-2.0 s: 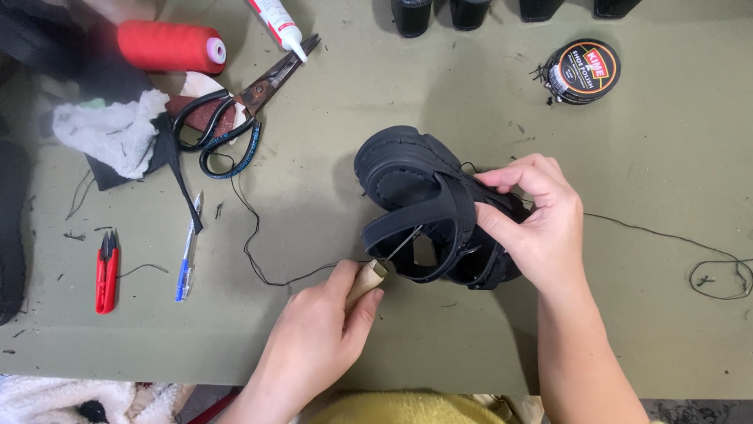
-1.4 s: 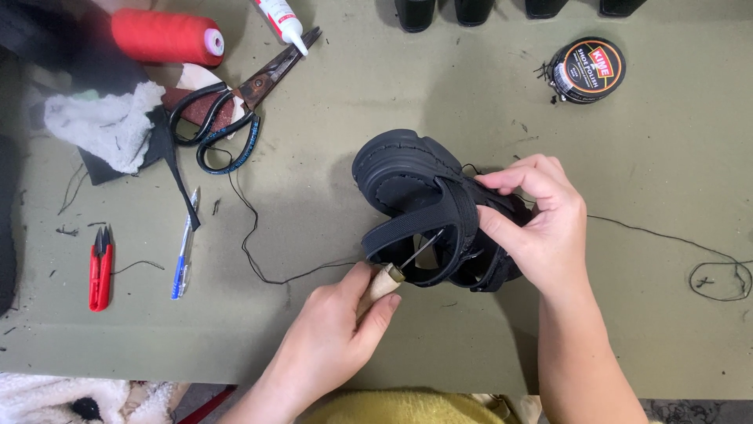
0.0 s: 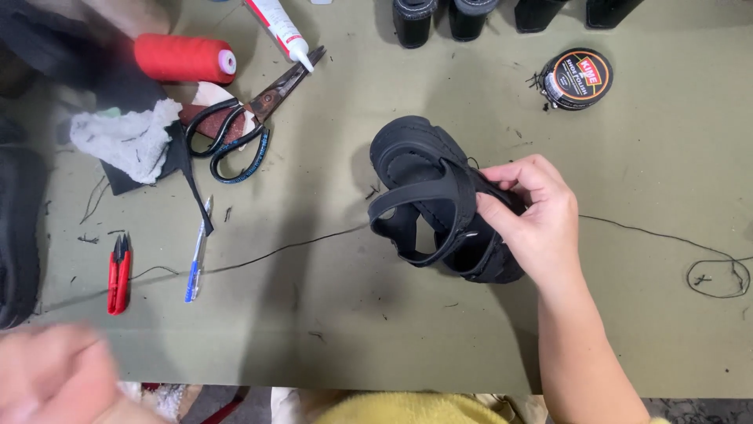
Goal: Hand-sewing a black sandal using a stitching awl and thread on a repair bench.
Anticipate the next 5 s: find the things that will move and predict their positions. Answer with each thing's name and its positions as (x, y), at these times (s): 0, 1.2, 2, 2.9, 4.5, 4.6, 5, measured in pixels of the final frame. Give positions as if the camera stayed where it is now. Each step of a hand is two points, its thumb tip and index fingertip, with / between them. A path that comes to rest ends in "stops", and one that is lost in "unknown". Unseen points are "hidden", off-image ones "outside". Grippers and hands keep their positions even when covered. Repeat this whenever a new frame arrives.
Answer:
black sandal: (447, 203) (388, 242) (391, 241) (393, 244) (403, 245) (403, 244) (392, 244)
long black thread: hidden (573, 244) (538, 241) (438, 189) hidden (559, 249) (568, 259)
right hand: (477, 198)/(481, 179) (383, 205)/(395, 221) (388, 147)/(403, 169) (484, 117)/(483, 146) unknown

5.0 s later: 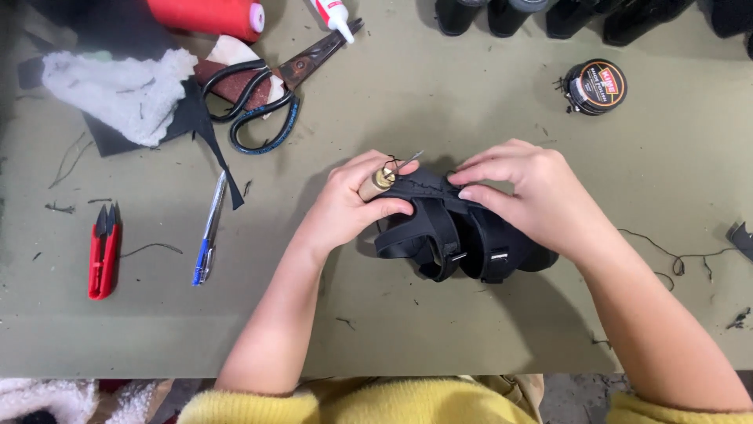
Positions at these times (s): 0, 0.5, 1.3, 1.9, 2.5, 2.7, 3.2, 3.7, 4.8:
black sandal: (462, 224) (455, 225) (454, 222) (465, 225) (471, 227) (472, 226) (460, 208) (467, 210) (498, 214)
wooden-handled stitching awl: (382, 178) (382, 177) (381, 176) (384, 180) (386, 182) (386, 181) (312, 151) (432, 256) (444, 289)
long black thread: (649, 241) (635, 238) (631, 236) (573, 248) (612, 225) (604, 236) (638, 223) (642, 229) (674, 228)
left hand: (413, 209)/(414, 164) (413, 208)/(410, 167) (413, 208)/(408, 165) (414, 208)/(415, 167) (417, 211)/(419, 166) (417, 210)/(418, 168) (345, 154)/(339, 134) (428, 266)/(435, 235) (452, 278)/(450, 286)
right hand: (465, 191)/(455, 183) (455, 182)/(456, 179) (457, 178)/(456, 176) (514, 158)/(511, 165) (693, 239)/(681, 210) (607, 214)/(608, 178) (482, 204)/(472, 173) (490, 215)/(495, 184) (513, 214)/(527, 190)

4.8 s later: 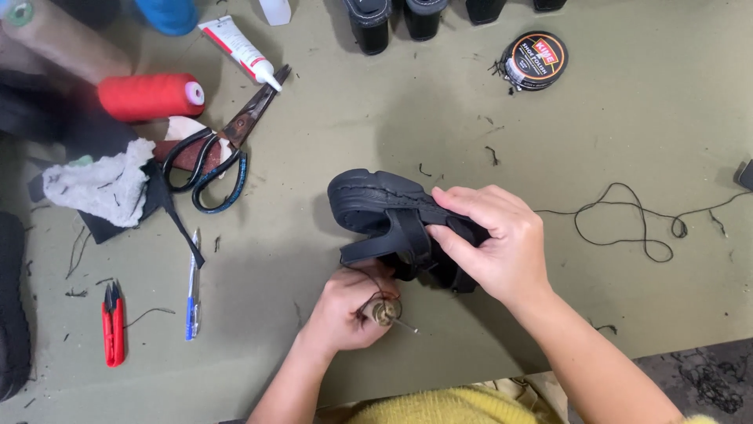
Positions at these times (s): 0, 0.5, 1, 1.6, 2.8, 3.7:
black sandal: (414, 228) (420, 235) (411, 227) (371, 251) (368, 255) (388, 259)
wooden-handled stitching awl: (382, 311) (378, 331) (324, 325) (293, 228) stops
long black thread: (606, 203) (609, 201) (605, 203) (560, 216) (538, 215) (584, 218)
left hand: (388, 299)/(390, 307) (386, 313)/(389, 316) (327, 321)/(343, 313) (324, 227)/(330, 198) (321, 228)/(326, 210) (318, 226)/(328, 205)
right hand: (431, 225)/(435, 200) (441, 229)/(448, 205) (433, 236)/(444, 218) (396, 254)/(400, 243) (405, 247)/(408, 252) (477, 257)/(492, 277)

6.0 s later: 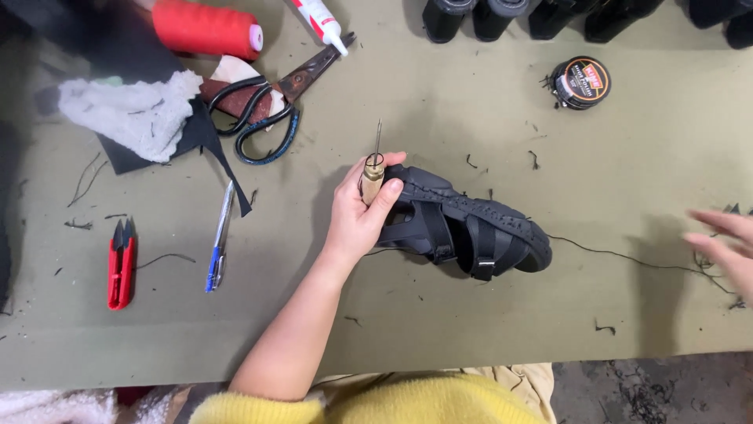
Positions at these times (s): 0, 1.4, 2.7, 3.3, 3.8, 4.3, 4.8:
black sandal: (461, 225) (456, 213) (468, 191) (465, 193) (465, 194) (466, 188) (456, 197)
wooden-handled stitching awl: (373, 174) (355, 180) (179, 268) (345, 246) (461, 230) (500, 254) (375, 187)
long black thread: (618, 254) (618, 254) (335, 240) (334, 212) (333, 192) (333, 195) (584, 219)
left hand: (397, 181)/(401, 160) (380, 186)/(379, 155) (232, 272)/(223, 215) unknown
right hand: (688, 236)/(691, 212) (497, 188)/(484, 205) (499, 209)/(494, 178) (495, 211)/(492, 182) (489, 217)/(479, 189) (502, 204)/(506, 162) (505, 206)/(468, 196)

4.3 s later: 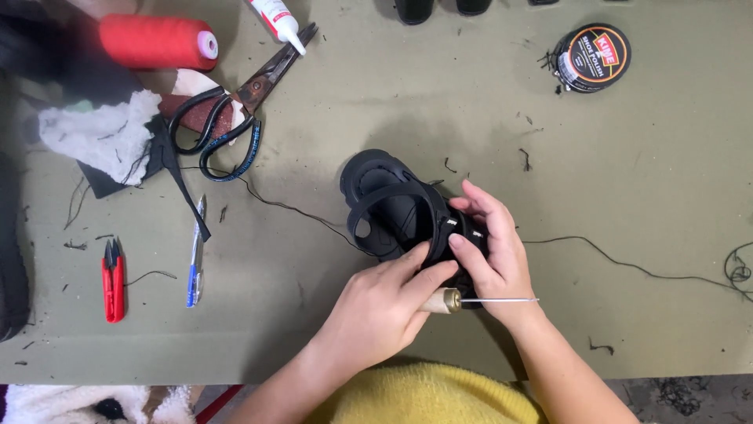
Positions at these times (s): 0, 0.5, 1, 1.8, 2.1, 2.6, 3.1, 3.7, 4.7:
black sandal: (414, 221) (408, 228) (400, 227) (406, 222) (400, 232) (392, 244) (396, 241) (390, 238) (406, 247)
wooden-handled stitching awl: (445, 300) (287, 245) (359, 267) (386, 238) (388, 245) (369, 261) (373, 260) (373, 265) (372, 266)
long black thread: (300, 212) (570, 238) stops
left hand: (429, 296)/(447, 270) (289, 279)/(266, 238) (342, 291)/(349, 256) (380, 264)/(372, 227) (382, 267)/(373, 231) (363, 280)/(365, 240) (370, 277)/(355, 266) (373, 280)/(354, 260) (370, 280)/(373, 265)
right hand: (457, 238)/(465, 186) (464, 236)/(419, 229) (460, 236)/(432, 228) (458, 233)/(432, 226) (443, 253)/(421, 241) (382, 378)/(387, 285) (389, 367)/(381, 301) (401, 359)/(381, 306) (489, 276)/(483, 249)

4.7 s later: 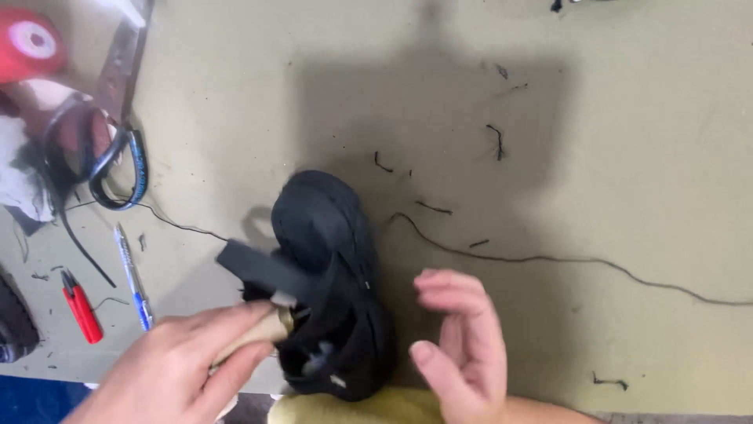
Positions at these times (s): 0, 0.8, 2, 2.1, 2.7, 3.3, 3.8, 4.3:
black sandal: (327, 285) (296, 327) (271, 340) (266, 349) (268, 351) (298, 346) (322, 318) (308, 305)
wooden-handled stitching awl: (273, 325) (249, 342) (247, 363) (237, 380) (238, 365) (252, 379) (273, 341) (271, 346)
left hand: (264, 350)/(278, 319) (249, 357)/(244, 326) (228, 394)/(251, 358) (210, 392)/(237, 403) (233, 391)/(232, 349) (249, 403)/(230, 360) (274, 368)/(244, 343) (279, 354)/(239, 359)
right hand: (408, 359)/(411, 305) (326, 406)/(346, 313) (320, 399)/(327, 328) (317, 403)/(323, 333) (317, 402)/(323, 334) (348, 371)/(349, 312) (356, 389)/(360, 324) (362, 364)/(355, 313)

